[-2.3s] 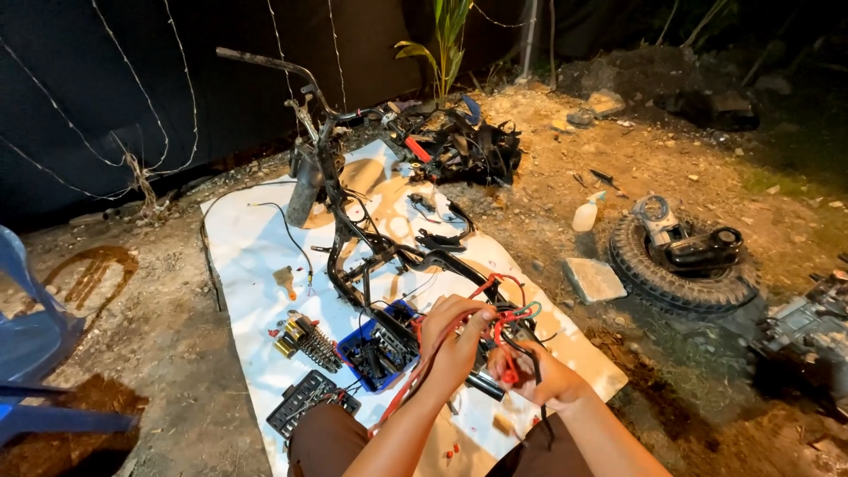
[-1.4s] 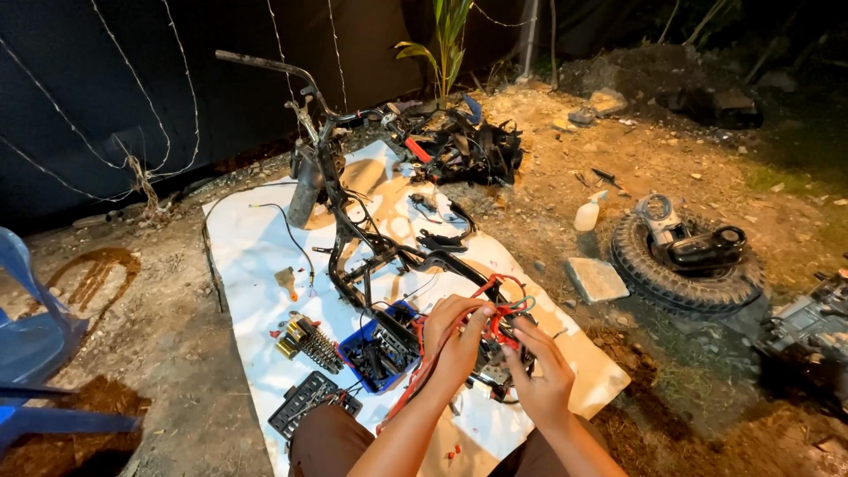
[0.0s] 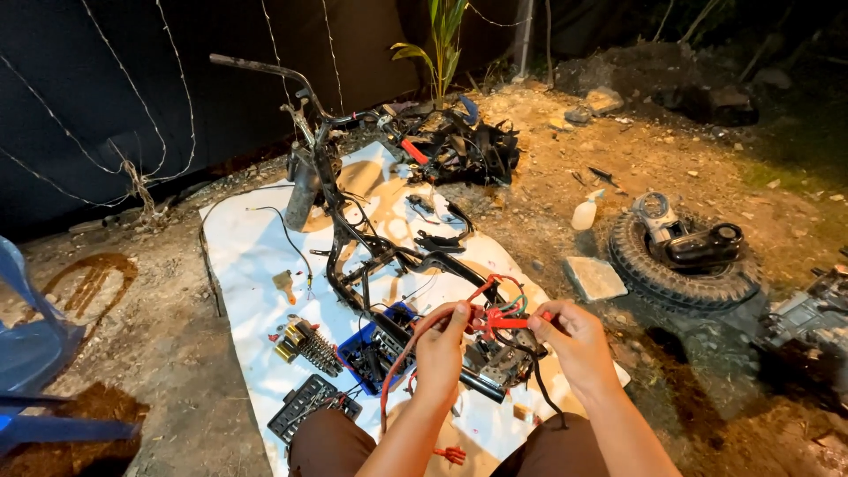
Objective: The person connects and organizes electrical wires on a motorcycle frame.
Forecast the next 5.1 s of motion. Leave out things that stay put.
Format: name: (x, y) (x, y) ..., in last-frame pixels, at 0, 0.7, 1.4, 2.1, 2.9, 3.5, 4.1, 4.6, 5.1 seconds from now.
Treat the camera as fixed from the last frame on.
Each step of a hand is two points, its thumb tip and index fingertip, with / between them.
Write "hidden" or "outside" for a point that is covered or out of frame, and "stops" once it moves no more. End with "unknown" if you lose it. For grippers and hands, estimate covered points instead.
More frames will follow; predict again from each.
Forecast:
red wiring harness: (469, 318) (489, 345) (484, 337) (463, 321) (448, 306) (441, 301) (442, 305) (452, 311) (459, 317)
red electrical tape: (519, 322) (529, 334) (524, 317) (501, 348) (506, 334) (502, 347) (494, 327) (502, 315) (504, 315)
left hand: (461, 305)/(475, 308) (496, 333)/(504, 355) (501, 335)/(491, 345) (468, 305)/(466, 310) (435, 291)/(454, 306) (426, 285)/(444, 294) (425, 289)/(441, 296) (442, 298)/(452, 304) (451, 305)/(460, 313)
right hand: (531, 321)/(534, 316) (547, 296)/(548, 288) (537, 297)/(536, 284) (526, 381)/(523, 383) (535, 352)/(544, 342) (536, 368)/(534, 357) (520, 344)/(512, 333) (518, 324)/(524, 305) (521, 317)/(518, 311)

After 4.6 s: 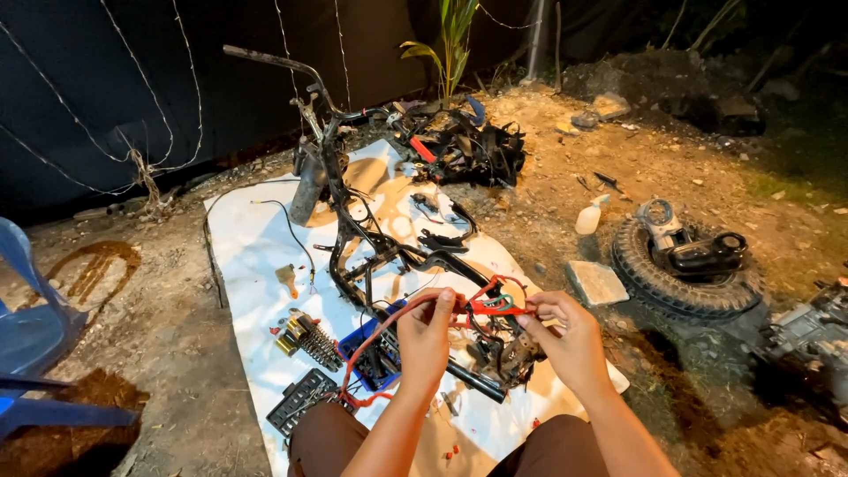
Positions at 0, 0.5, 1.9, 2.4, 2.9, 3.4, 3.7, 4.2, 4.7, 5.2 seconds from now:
red wiring harness: (458, 305) (464, 312) (473, 313) (472, 313) (468, 314) (474, 321) (481, 325) (473, 316) stops
red electrical tape: (506, 311) (508, 311) (498, 322) (502, 325) (495, 322) (495, 335) (506, 325) (500, 327) (494, 321) (490, 332)
left hand: (448, 292)/(458, 299) (457, 299)/(465, 308) (465, 298)/(476, 309) (462, 297)/(473, 308) (457, 297)/(471, 309) (467, 305)/(480, 327) (480, 315)/(490, 328) (479, 313)/(474, 320) (474, 309)/(469, 315) (468, 303)/(465, 308)
right hand: (523, 320)/(529, 301) (526, 313)/(523, 308) (497, 337)/(510, 312) (517, 331)/(510, 309) (500, 331)/(495, 322) (502, 330)/(500, 323) (513, 313)/(510, 304) (503, 345)/(491, 325) (495, 333)/(498, 311) (498, 344)/(491, 328)

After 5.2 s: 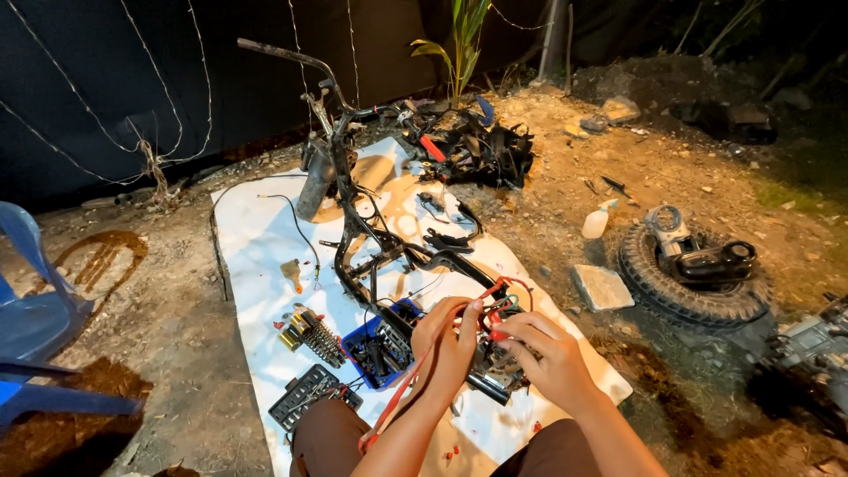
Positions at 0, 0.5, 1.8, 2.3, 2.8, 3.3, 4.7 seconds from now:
red wiring harness: (480, 314) (479, 313) (473, 321) (448, 321) (376, 329) (338, 341) (367, 331)
red electrical tape: (498, 333) (508, 325) (509, 291) (494, 292) (433, 302) (410, 305) hidden
left hand: (477, 302)/(474, 307) (469, 300)/(478, 307) (472, 307)/(476, 320) (440, 307)/(446, 316) (355, 319)/(365, 324) (305, 334)/(315, 339) (351, 322)/(361, 325)
right hand: (506, 345)/(499, 329) (518, 333)/(515, 320) (519, 300)/(520, 272) (494, 300)/(496, 291) (439, 285)/(433, 286) (416, 302)/(420, 298) (400, 345)/(389, 333)

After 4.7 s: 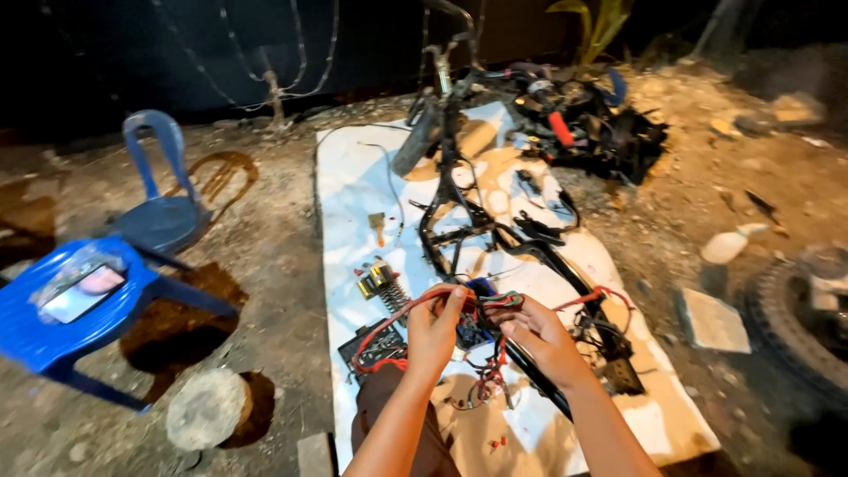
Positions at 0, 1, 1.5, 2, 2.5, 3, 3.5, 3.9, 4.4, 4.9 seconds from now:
red wiring harness: (473, 302) (604, 331) (616, 332) (600, 350) (615, 339) (622, 344) (628, 318) (649, 345) (658, 342) (628, 328)
left hand: (461, 290)/(468, 295) (604, 351)/(608, 332) (613, 337)/(629, 330) (623, 330)/(619, 323) (641, 323)/(638, 299) (650, 331)/(637, 299) (623, 318)/(614, 319) (674, 344)/(654, 317) (666, 349)/(659, 342) (621, 348)/(620, 346)
right hand: (504, 326)/(493, 310) (629, 358)/(626, 343) (646, 347)/(638, 340) (639, 361)/(630, 356) (654, 352)/(647, 341) (630, 355)/(634, 340) (656, 337)/(655, 327) (648, 361)/(653, 337) (654, 350)/(661, 334) (641, 342)/(645, 331)

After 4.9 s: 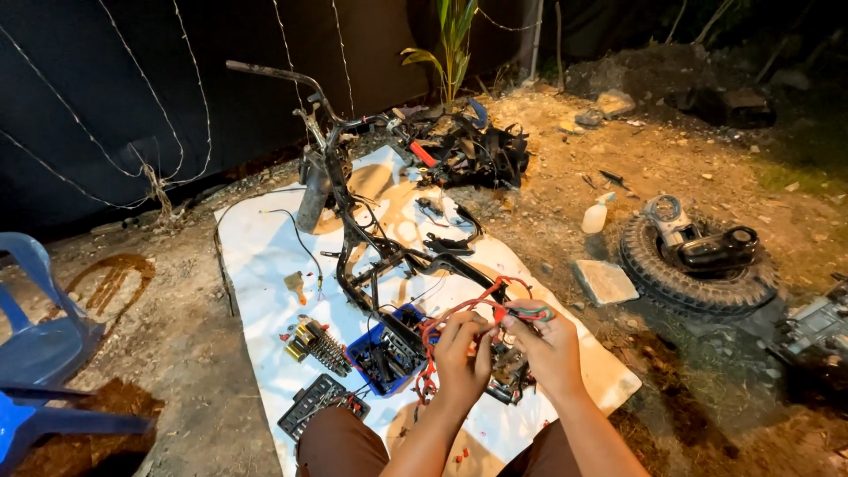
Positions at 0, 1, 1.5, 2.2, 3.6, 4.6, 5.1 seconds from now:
red wiring harness: (493, 311) (489, 310) (490, 306) (488, 307) (478, 321) stops
left hand: (490, 330)/(487, 328) (488, 336)/(483, 329) (486, 323)/(485, 315) (486, 316)/(488, 312) (483, 314)/(478, 301) (480, 334)/(487, 329) (456, 305)/(462, 319)
right hand: (508, 320)/(509, 309) (527, 326)/(506, 302) (530, 323)/(510, 301) (525, 323)/(505, 303) (501, 323)/(494, 321) (520, 318)/(514, 309) (515, 343)/(509, 320)

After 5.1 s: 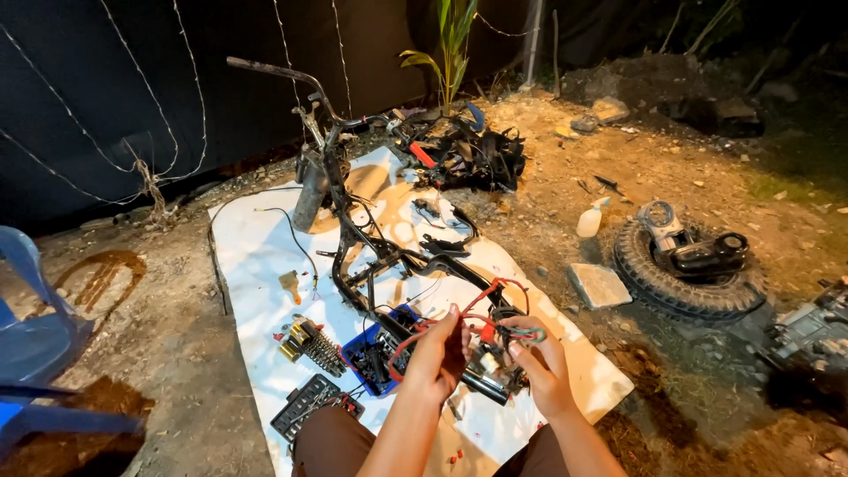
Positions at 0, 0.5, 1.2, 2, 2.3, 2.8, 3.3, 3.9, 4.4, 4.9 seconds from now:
red wiring harness: (480, 326) (471, 332) (480, 337) (480, 341) (480, 340) (472, 335) (479, 320) (485, 318) (481, 314) (492, 343)
left hand: (452, 309)/(459, 322) (462, 311)/(454, 305) (485, 328)/(480, 314) (487, 335)/(487, 316) (484, 336)/(484, 315) (472, 325)/(470, 305) (490, 311)/(470, 311) (499, 311)/(476, 320) (490, 312)/(468, 316) (498, 339)/(476, 328)
right hand: (512, 347)/(506, 324) (491, 385)/(490, 338) (495, 343)/(484, 339) (496, 342)/(488, 331) (493, 347)/(478, 336) (499, 346)/(507, 337) (491, 361)/(501, 362) (455, 396)/(465, 373) (498, 421)/(509, 411) (507, 356)/(482, 372)

